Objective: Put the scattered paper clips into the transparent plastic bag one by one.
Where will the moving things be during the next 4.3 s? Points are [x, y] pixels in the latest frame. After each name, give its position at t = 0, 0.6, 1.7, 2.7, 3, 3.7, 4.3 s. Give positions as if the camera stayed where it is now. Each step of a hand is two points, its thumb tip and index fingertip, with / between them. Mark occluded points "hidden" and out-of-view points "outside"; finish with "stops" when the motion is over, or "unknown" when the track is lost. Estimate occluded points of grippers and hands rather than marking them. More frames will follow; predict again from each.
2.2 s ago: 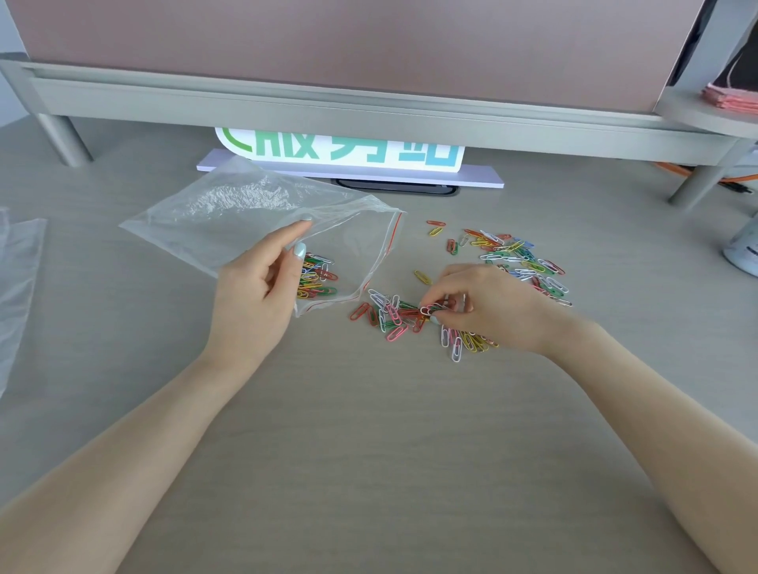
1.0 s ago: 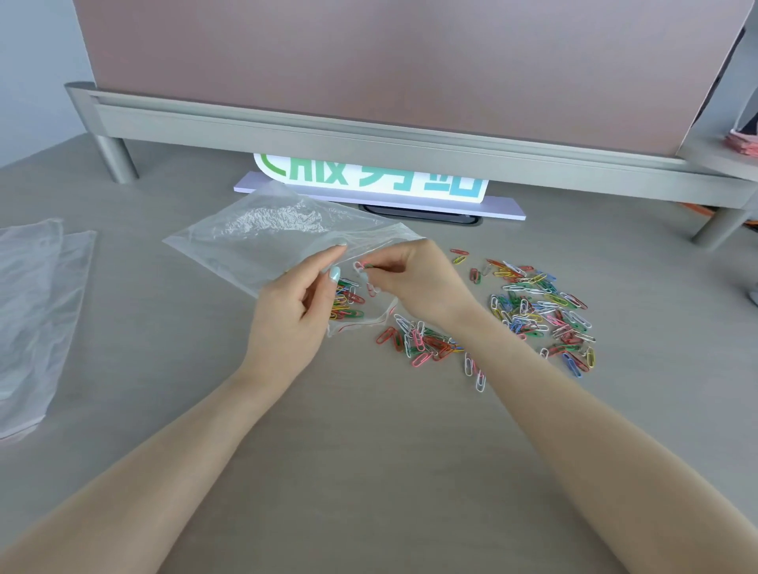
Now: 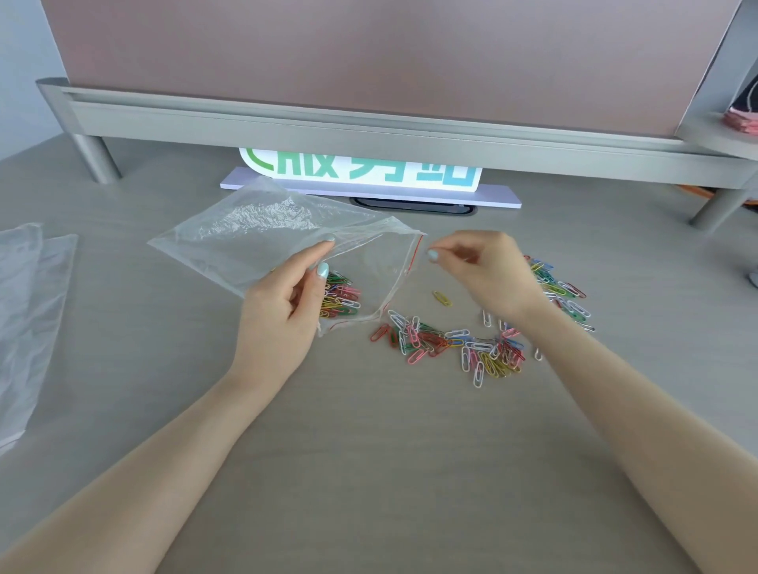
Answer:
pinch of white and green paper clips: hidden hidden [495, 304] [350, 267] hidden hidden hidden
right hand: [433, 254]/[428, 262] [512, 296]/[519, 272] [505, 305]/[494, 305] [361, 275]/[361, 286] [330, 266]/[333, 278] [457, 288]/[451, 280] [490, 338]/[487, 286]

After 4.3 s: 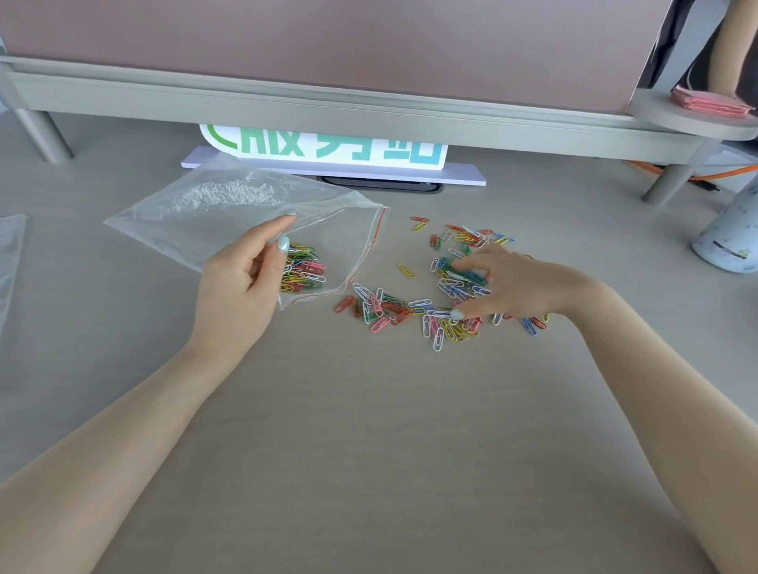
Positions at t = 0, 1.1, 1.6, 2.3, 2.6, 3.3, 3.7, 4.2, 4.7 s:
pinch of blue and white paper clips: hidden hidden hidden hidden [428, 289] [431, 285] [392, 252] hidden hidden
right hand: [450, 307]/[449, 259] [457, 280]/[445, 283] [453, 278]/[442, 280] [426, 295]/[418, 264] [430, 293]/[417, 285] [436, 285]/[430, 287] [392, 257]/[384, 258] [297, 241]/[307, 255] [362, 240]/[344, 244]

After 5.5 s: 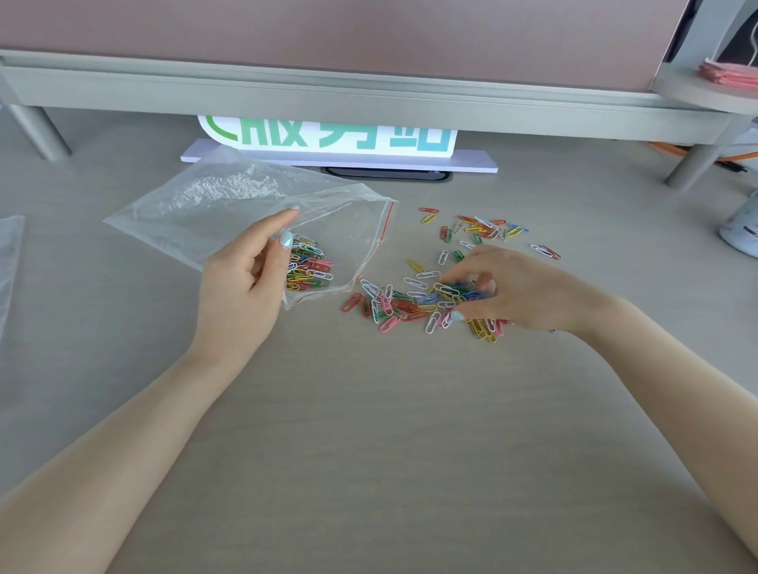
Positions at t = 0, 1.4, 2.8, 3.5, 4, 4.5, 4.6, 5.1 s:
pile of colorful paper clips: [444, 296] [444, 296] [444, 296] [457, 301] [459, 304] [459, 305] [456, 307] [407, 303]
pinch of yellow and mixed paper clips: [450, 296] [446, 269] hidden hidden hidden hidden hidden hidden
left hand: [280, 240]/[298, 208] [284, 238]/[300, 207] [285, 240]/[300, 208] [286, 241]/[308, 211] [286, 244]/[310, 217] stops
right hand: [449, 309]/[430, 287] [445, 275]/[443, 284] [392, 193]/[415, 214] [425, 259]/[402, 236] [513, 224]/[499, 216] [479, 260]/[453, 238] [504, 277]/[478, 242] [388, 313]/[395, 252]

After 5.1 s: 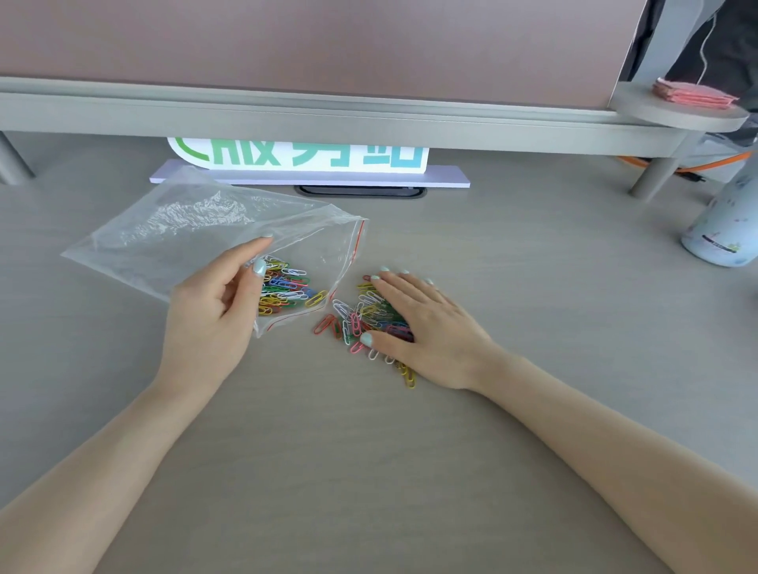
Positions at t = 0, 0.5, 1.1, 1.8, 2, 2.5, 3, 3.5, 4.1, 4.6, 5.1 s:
transparent plastic zip bag: [225, 245] [224, 246] [224, 248] [219, 246] [217, 247] [208, 243] [208, 242] [215, 244] [227, 243] stops
pinch of green and white paper clips: hidden hidden [422, 311] [429, 296] [423, 289] [275, 253] hidden hidden hidden hidden hidden
left hand: [259, 267]/[281, 240] [259, 267]/[281, 240] [257, 267]/[279, 240] [257, 267]/[272, 237] [254, 270]/[274, 238] [247, 265]/[262, 228] [247, 263]/[262, 230] [250, 264]/[265, 231] [248, 269]/[266, 236] stops
right hand: [360, 334]/[367, 271] [425, 327]/[418, 273] [424, 319]/[411, 310] [434, 301]/[421, 298] [425, 292]/[416, 287] [281, 263]/[281, 283] [265, 256]/[263, 273] [384, 315]/[378, 284] [386, 329]/[374, 302] [398, 309]/[382, 306] [399, 303]/[387, 306]

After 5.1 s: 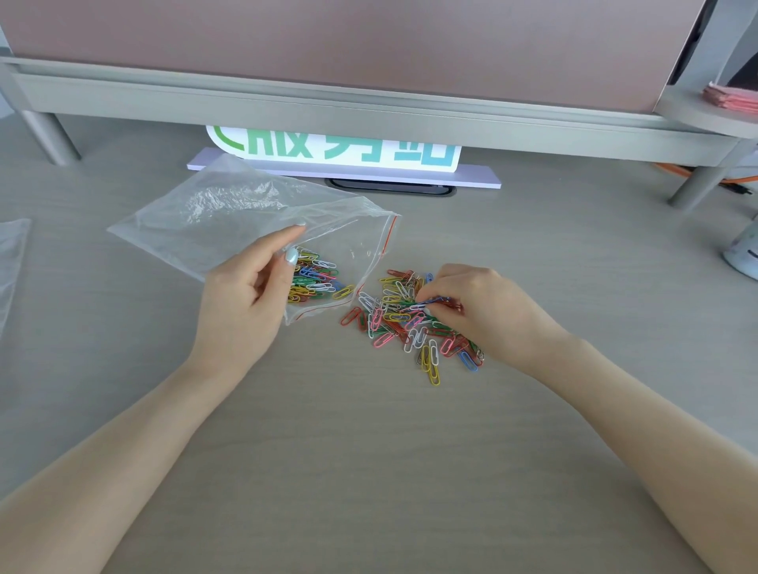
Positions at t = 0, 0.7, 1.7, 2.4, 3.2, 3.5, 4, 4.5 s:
pinch of blue and pink paper clips: [420, 305] [337, 254] hidden hidden hidden hidden hidden hidden
pinch of white, red and green paper clips: hidden hidden hidden hidden [419, 317] [419, 315] [423, 300] [405, 270]
right hand: [427, 300]/[414, 302] [350, 258]/[338, 256] [375, 262]/[355, 260] [416, 337]/[407, 274] [423, 320]/[408, 312] [422, 317]/[406, 314] [427, 304]/[417, 300] [406, 275]/[397, 268]

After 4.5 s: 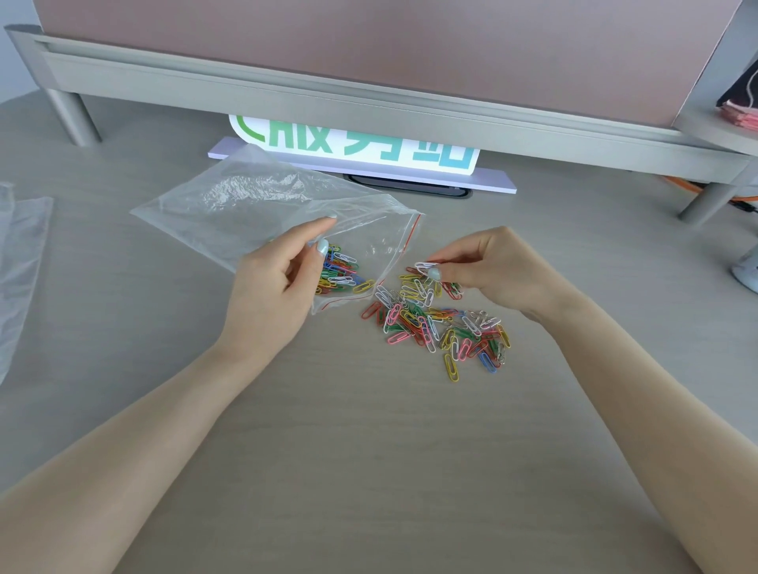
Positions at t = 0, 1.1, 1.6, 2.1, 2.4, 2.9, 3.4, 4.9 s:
right hand: [428, 273]/[419, 266] [354, 242]/[329, 240] [427, 263]/[409, 264] [393, 304]/[407, 255] [391, 326]/[396, 278] [418, 308]/[407, 303] [427, 305]/[415, 306] unknown

